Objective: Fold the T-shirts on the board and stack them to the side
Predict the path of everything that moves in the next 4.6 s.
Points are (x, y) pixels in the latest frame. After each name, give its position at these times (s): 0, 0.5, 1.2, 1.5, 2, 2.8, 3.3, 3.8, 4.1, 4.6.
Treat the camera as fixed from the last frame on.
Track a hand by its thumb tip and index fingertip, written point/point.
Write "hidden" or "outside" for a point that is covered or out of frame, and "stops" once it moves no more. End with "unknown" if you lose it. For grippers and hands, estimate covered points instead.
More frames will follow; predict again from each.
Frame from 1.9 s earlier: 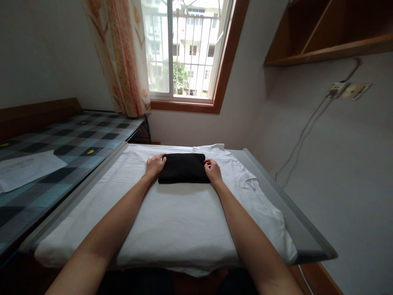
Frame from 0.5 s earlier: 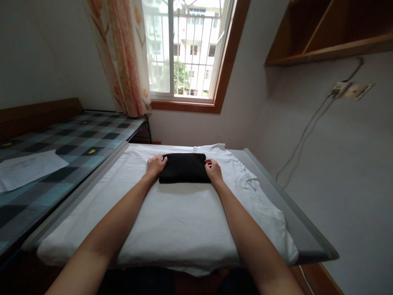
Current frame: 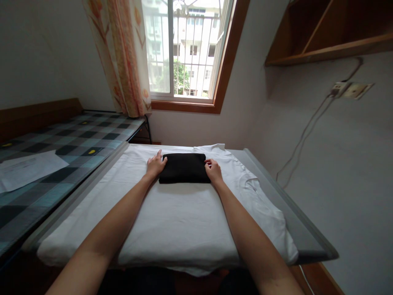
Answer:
left hand: (166, 158)/(162, 150) (166, 158)/(166, 155) (166, 158)/(166, 155) (166, 158)/(166, 155) (166, 158)/(166, 155) (166, 158)/(166, 155) (166, 158)/(166, 155) (166, 158)/(166, 155) (168, 158)/(166, 152) (176, 174)/(179, 164)

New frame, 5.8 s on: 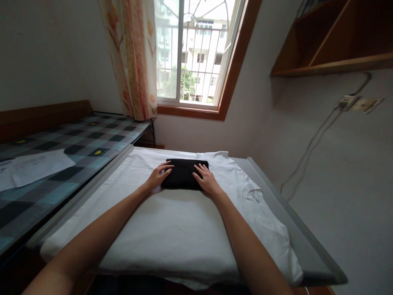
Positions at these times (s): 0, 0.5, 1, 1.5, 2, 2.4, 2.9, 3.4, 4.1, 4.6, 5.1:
folded black T-shirt: (186, 174) (186, 174) (187, 173) (188, 174) (183, 174) (180, 174) (180, 172) (203, 166) (253, 166) stops
left hand: (171, 169)/(175, 167) (169, 168)/(171, 168) (174, 176)/(174, 172) (171, 171)/(173, 169) (166, 174)/(168, 169) (163, 173)/(166, 169) (163, 173)/(166, 169) (165, 174)/(168, 173) (166, 177)/(168, 176) (169, 182)/(169, 172) (171, 181)/(170, 168)
right hand: (193, 173)/(194, 165) (194, 173)/(195, 165) (194, 174)/(195, 166) (208, 168)/(209, 173) (201, 170)/(204, 174) (195, 166)/(200, 171) (196, 163)/(194, 167) (218, 164)/(217, 159) (263, 169)/(278, 166) (243, 171)/(242, 166) (211, 175)/(214, 169)

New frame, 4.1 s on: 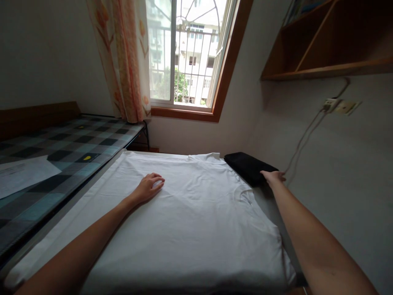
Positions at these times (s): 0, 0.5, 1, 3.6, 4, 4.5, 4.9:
left hand: (163, 184)/(165, 182) (166, 189)/(165, 178) (168, 187)/(167, 173) unknown
right hand: (259, 170)/(272, 167) (240, 173)/(238, 168) (208, 179)/(211, 172) (215, 179)/(216, 174) (215, 179)/(217, 175) (215, 179)/(217, 175) (212, 184)/(214, 177)

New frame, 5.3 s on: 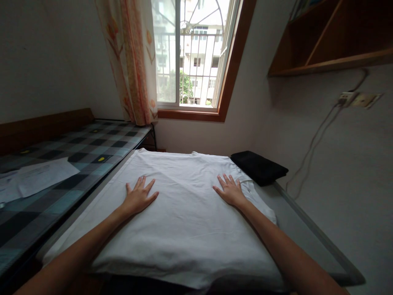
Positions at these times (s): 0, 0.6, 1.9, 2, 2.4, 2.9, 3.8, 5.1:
white T-shirt: (181, 208) (181, 198) stops
left hand: (157, 192)/(154, 180) (158, 178)/(156, 168) (160, 180)/(161, 174) (160, 180)/(161, 174) (147, 173)/(143, 166) (141, 173)/(136, 173) (134, 173)/(129, 173) (135, 173)/(130, 173)
right hand: (214, 186)/(218, 176) (208, 174)/(213, 167) (233, 179)/(231, 177) stops

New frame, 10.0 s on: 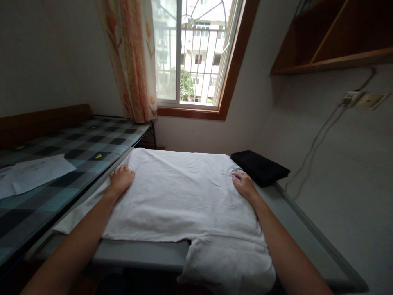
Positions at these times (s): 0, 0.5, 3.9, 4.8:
left hand: (132, 172)/(127, 171) (132, 172)/(128, 171) (76, 203)/(86, 182) (142, 190)/(144, 186)
right hand: (234, 178)/(232, 175) (238, 174)/(233, 172) (228, 179)/(225, 179) (228, 181)/(225, 180)

